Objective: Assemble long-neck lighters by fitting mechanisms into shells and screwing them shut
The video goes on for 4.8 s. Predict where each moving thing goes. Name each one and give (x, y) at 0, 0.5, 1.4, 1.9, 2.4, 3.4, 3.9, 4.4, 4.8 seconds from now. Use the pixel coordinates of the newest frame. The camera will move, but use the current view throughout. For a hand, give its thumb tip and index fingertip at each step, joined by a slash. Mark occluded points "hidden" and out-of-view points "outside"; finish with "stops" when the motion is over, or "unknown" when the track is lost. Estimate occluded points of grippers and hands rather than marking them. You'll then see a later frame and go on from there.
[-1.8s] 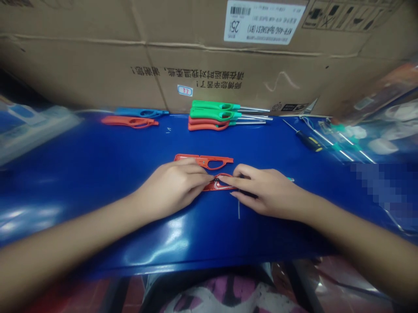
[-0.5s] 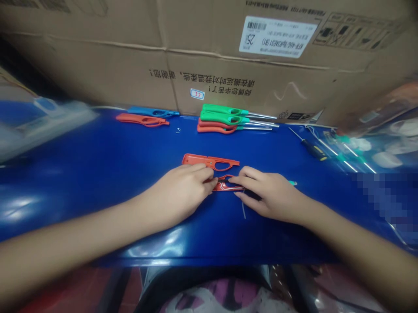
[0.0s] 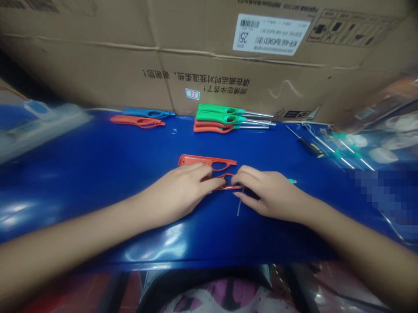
green plastic trigger: hidden hidden hidden hidden hidden hidden hidden (345, 122) (259, 155)
right hand: (238, 194)/(232, 187) (239, 194)/(237, 190) (249, 188)/(244, 189) (295, 133)/(291, 130) (331, 143)/(338, 141) unknown

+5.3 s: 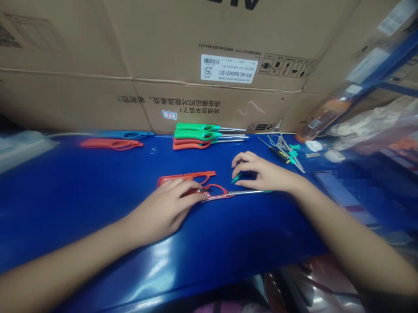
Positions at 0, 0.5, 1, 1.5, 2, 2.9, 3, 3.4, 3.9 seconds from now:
green plastic trigger: (236, 179) (218, 180) (216, 177) (211, 192) stops
left hand: (192, 202)/(209, 199) (193, 202)/(209, 199) (193, 203)/(209, 201) (194, 204)/(210, 201) (197, 202)/(207, 190) (196, 204)/(211, 195) (197, 202)/(209, 195) stops
right hand: (238, 184)/(235, 182) (234, 173)/(236, 174) (223, 182)/(225, 182) (221, 194)/(224, 198) (222, 195)/(223, 199) (218, 194)/(219, 200) stops

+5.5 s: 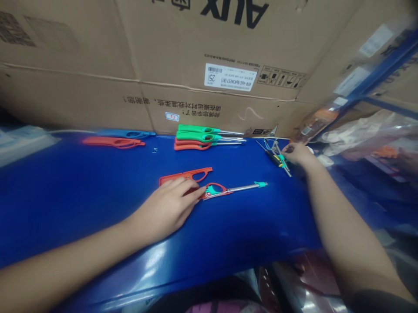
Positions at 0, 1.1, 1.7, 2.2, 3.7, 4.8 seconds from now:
clear lighter fuel tank: (289, 150) (207, 193) (197, 194) stops
left hand: (198, 200)/(207, 192) (198, 203)/(206, 193) (199, 199)/(197, 202) (198, 191)/(203, 191) (199, 196)/(204, 193) (200, 198)/(204, 193)
right hand: (281, 153)/(284, 154) (209, 204)/(204, 173) (215, 200)/(208, 195) (211, 187)/(217, 184) (212, 191)/(213, 194) (212, 190)/(211, 194)

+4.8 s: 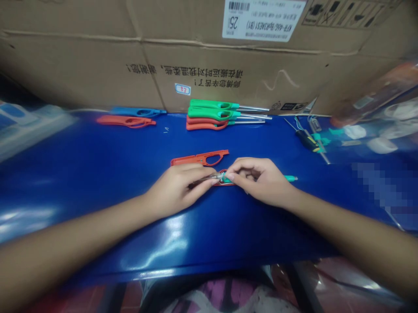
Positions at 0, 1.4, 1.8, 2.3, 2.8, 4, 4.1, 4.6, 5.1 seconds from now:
clear lighter fuel tank: (210, 177) (211, 177) (212, 177) (210, 176) (205, 182) (202, 183) (202, 184) (203, 183) hidden
left hand: (214, 184)/(219, 179) (215, 183)/(222, 177) (215, 184)/(221, 178) (214, 182)/(221, 178) (206, 188)/(213, 180) (205, 189)/(207, 188) (205, 190)/(207, 189) (203, 188)/(206, 188) (206, 190)/(220, 184)
right hand: (227, 176)/(226, 180) (226, 175)/(223, 179) (226, 175)/(227, 179) (225, 175)/(226, 179) (230, 167)/(227, 168) (232, 194)/(218, 184) (231, 195)/(216, 183) (230, 195)/(215, 182) (236, 183)/(229, 183)

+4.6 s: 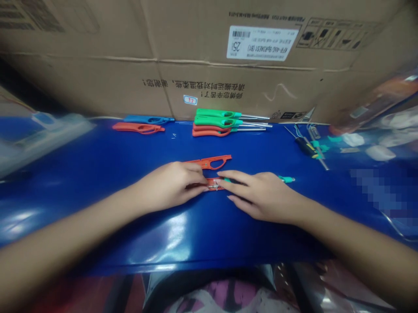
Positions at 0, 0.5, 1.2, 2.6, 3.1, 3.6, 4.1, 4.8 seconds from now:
red lighter body with long metal neck: (218, 185) (222, 182) (222, 182) (221, 179) stops
red half-shell cover: (205, 163) (205, 163) (205, 163) (219, 162) (222, 181) (219, 174) stops
green neck collar: (287, 179) hidden hidden hidden hidden hidden (289, 178) (286, 170)
left hand: (208, 189)/(211, 190) (211, 191)/(223, 186) (211, 192)/(226, 187) (205, 166)/(206, 168) (211, 178)/(215, 179) (209, 182)/(215, 168) (205, 183)/(211, 174) (208, 182)/(211, 173)
right hand: (233, 197)/(219, 184) (239, 185)/(232, 185) (239, 183)/(229, 181) (243, 178)/(247, 177) (236, 189)/(231, 174) (231, 184)/(230, 170) (232, 184)/(225, 169) (232, 178)/(226, 170)

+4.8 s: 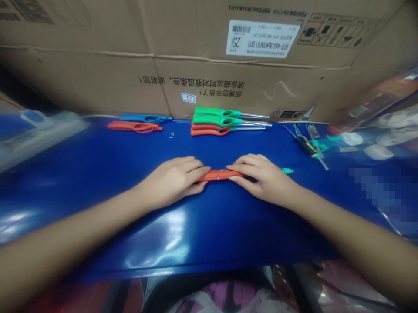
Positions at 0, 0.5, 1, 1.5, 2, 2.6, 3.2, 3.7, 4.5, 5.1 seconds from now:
red lighter body with long metal neck: (219, 177) (220, 178) (222, 177) (221, 188) (221, 178) (213, 160) (218, 170) (216, 171) (219, 173) (222, 169)
red half-shell cover: (218, 174) (218, 176) (220, 177) (219, 186) (219, 176) (210, 160) (215, 170) (213, 172) (216, 173) (218, 168)
green plastic trigger: hidden hidden (234, 176) hidden hidden hidden hidden (221, 172) (224, 172) (228, 170)
green neck collar: (287, 170) (295, 179) (292, 165) (289, 174) (275, 162) (265, 153) (245, 167) (244, 169) (245, 167) (247, 166)
left hand: (207, 183)/(210, 174) (209, 182)/(211, 178) (214, 172)/(212, 187) (220, 198)/(231, 188) (212, 186)/(220, 180) (202, 169)/(204, 164) (206, 179)/(212, 170) (212, 182)/(208, 184) (212, 182)/(211, 172) (203, 175)/(207, 164)
right hand: (232, 179)/(225, 170) (232, 183)/(230, 179) (235, 182)/(231, 172) (233, 192)/(227, 187) (240, 180)/(240, 180) (256, 160)/(254, 145) (241, 173)/(243, 170) (243, 173)/(241, 169) (242, 172)/(241, 171) (252, 162)/(247, 160)

